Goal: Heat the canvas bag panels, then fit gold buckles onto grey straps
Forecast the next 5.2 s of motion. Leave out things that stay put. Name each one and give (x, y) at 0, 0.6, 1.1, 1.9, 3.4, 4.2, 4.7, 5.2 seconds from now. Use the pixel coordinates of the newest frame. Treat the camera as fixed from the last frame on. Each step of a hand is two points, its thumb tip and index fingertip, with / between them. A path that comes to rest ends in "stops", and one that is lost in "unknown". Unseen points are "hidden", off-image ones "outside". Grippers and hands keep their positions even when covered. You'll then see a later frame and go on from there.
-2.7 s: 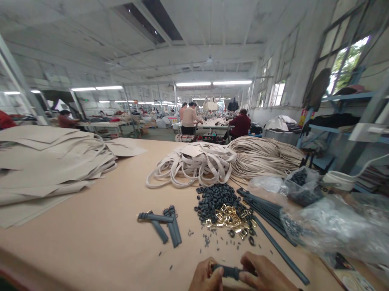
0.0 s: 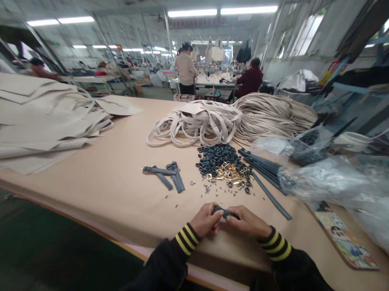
grey strap with gold buckle: (226, 213) (225, 214) (223, 212) (225, 215) (166, 174) stops
grey strap: (271, 196) (271, 196) (271, 196) (271, 196) (225, 215) (226, 221) (235, 234) (240, 241)
left hand: (226, 211)/(221, 216) (226, 212)/(222, 218) (222, 208)/(219, 215) (224, 207)/(222, 218) (212, 200)/(212, 211) (212, 201)/(212, 214) stops
right hand: (226, 218)/(227, 225) (229, 217)/(233, 228) (225, 213)/(231, 223) (226, 215)/(231, 227) (228, 218)/(225, 217) (222, 212)/(222, 224) (226, 217)/(218, 221) (231, 213)/(222, 218)

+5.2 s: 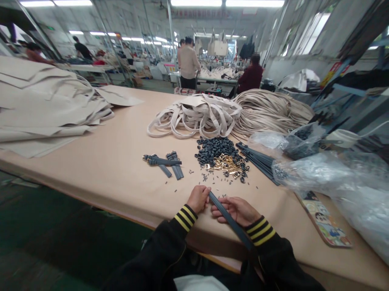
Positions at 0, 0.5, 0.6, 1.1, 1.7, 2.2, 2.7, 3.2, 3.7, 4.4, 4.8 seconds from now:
grey strap: (232, 221) (233, 223) (233, 223) (223, 214) (225, 213) (236, 192) (242, 189) (232, 197) (230, 194) (235, 186) (240, 186)
gold buckle: hidden hidden hidden hidden hidden hidden hidden hidden hidden (217, 160) (224, 180)
small grey keeper loop: hidden hidden hidden hidden hidden hidden (230, 178) (229, 194) (226, 189) hidden hidden
left hand: (211, 187)/(209, 197) (213, 187)/(210, 196) (213, 187)/(210, 196) (213, 188)/(210, 197) (214, 200)/(217, 202) (218, 184)/(221, 184) (229, 176)/(228, 178) (228, 191)/(224, 194) (232, 191)/(227, 197) (217, 166)/(217, 168) (225, 180)/(224, 183)
right hand: (225, 197)/(216, 201) (223, 200)/(217, 202) (223, 201)/(217, 202) (214, 202)/(214, 203) (215, 202)/(215, 206) (232, 189)/(231, 193) (240, 188)/(240, 194) (231, 196)/(235, 203) (228, 194)/(230, 198) (235, 188)/(235, 192) (234, 188)/(233, 189)

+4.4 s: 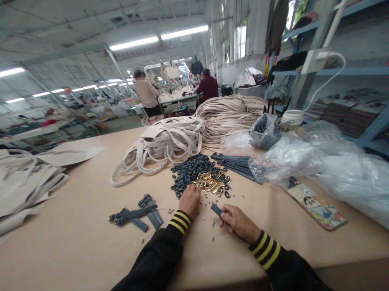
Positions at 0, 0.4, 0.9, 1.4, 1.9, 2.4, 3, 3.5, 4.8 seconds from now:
grey strap: (219, 213) (224, 210) (219, 219) (215, 226) (215, 238) (211, 235) (209, 235) (207, 233) (209, 237)
gold buckle: (196, 186) (207, 210) (211, 219) (210, 222) (209, 225) (213, 239) (211, 242) (212, 239) (215, 235)
left hand: (197, 192)/(199, 194) (208, 208)/(208, 212) (211, 221)/(212, 220) (210, 227)/(211, 232) (209, 225)/(211, 226) (211, 230)/(210, 231) (209, 235)/(212, 237) (205, 232)/(209, 236) (212, 239)/(211, 240)
right hand: (220, 214)/(222, 220) (219, 215)/(219, 216) (211, 227)/(210, 226) (208, 238)/(208, 243) (213, 232)/(214, 237) (214, 236)/(215, 236) (215, 239)/(214, 240) (214, 236)/(215, 240) (215, 240)/(217, 233)

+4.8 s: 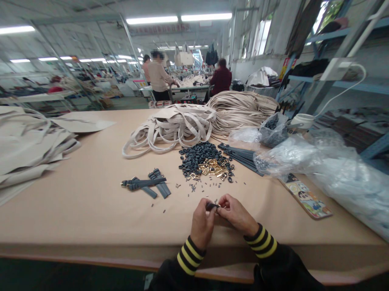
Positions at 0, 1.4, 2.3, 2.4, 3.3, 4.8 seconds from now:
grey strap: (212, 207) (216, 217) (219, 216) (221, 217) (228, 199) (225, 197)
gold buckle: (218, 206) (214, 216) (208, 212) (208, 210) hidden hidden
small grey keeper loop: hidden hidden hidden hidden (229, 174) (216, 202)
left hand: (215, 208)/(214, 209) (214, 211)/(211, 217) (216, 213)/(209, 214) (215, 212)/(209, 212) (212, 197)/(211, 203) (214, 202)/(214, 208)
right hand: (217, 210)/(220, 205) (217, 221)/(217, 224) (217, 218)/(217, 221) (217, 214)/(219, 221) (229, 178)/(231, 178) (217, 204)/(216, 208)

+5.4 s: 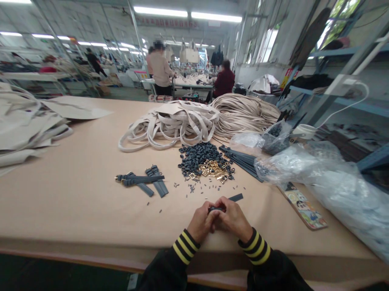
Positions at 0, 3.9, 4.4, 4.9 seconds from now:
grey strap: (227, 202) hidden (195, 198) (124, 176)

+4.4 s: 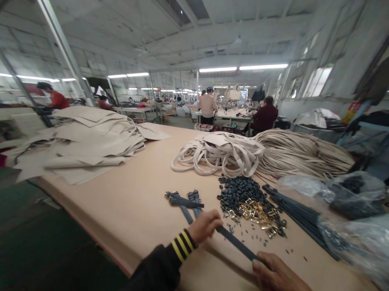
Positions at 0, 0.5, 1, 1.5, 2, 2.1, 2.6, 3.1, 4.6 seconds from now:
grey strap: (237, 242) (171, 191) stops
grey strap: hidden (287, 204) (285, 209) (265, 252) (278, 272) (278, 270) (285, 267) (290, 264) (272, 271)
left hand: (220, 223)/(220, 228) (175, 185)/(174, 185) (206, 212)/(206, 206) (248, 237)/(250, 246) (247, 240)/(245, 248) (246, 239)/(245, 247) (261, 252)/(262, 261) (267, 265)/(263, 266) (263, 264)/(267, 266)
right hand: (249, 261)/(257, 278) (296, 215)/(294, 214) (296, 218)/(295, 217) (277, 259)/(272, 263) (273, 271)/(271, 267) (273, 270)/(271, 262) (287, 259)/(284, 256) (287, 271)/(286, 282) (271, 273)/(268, 273)

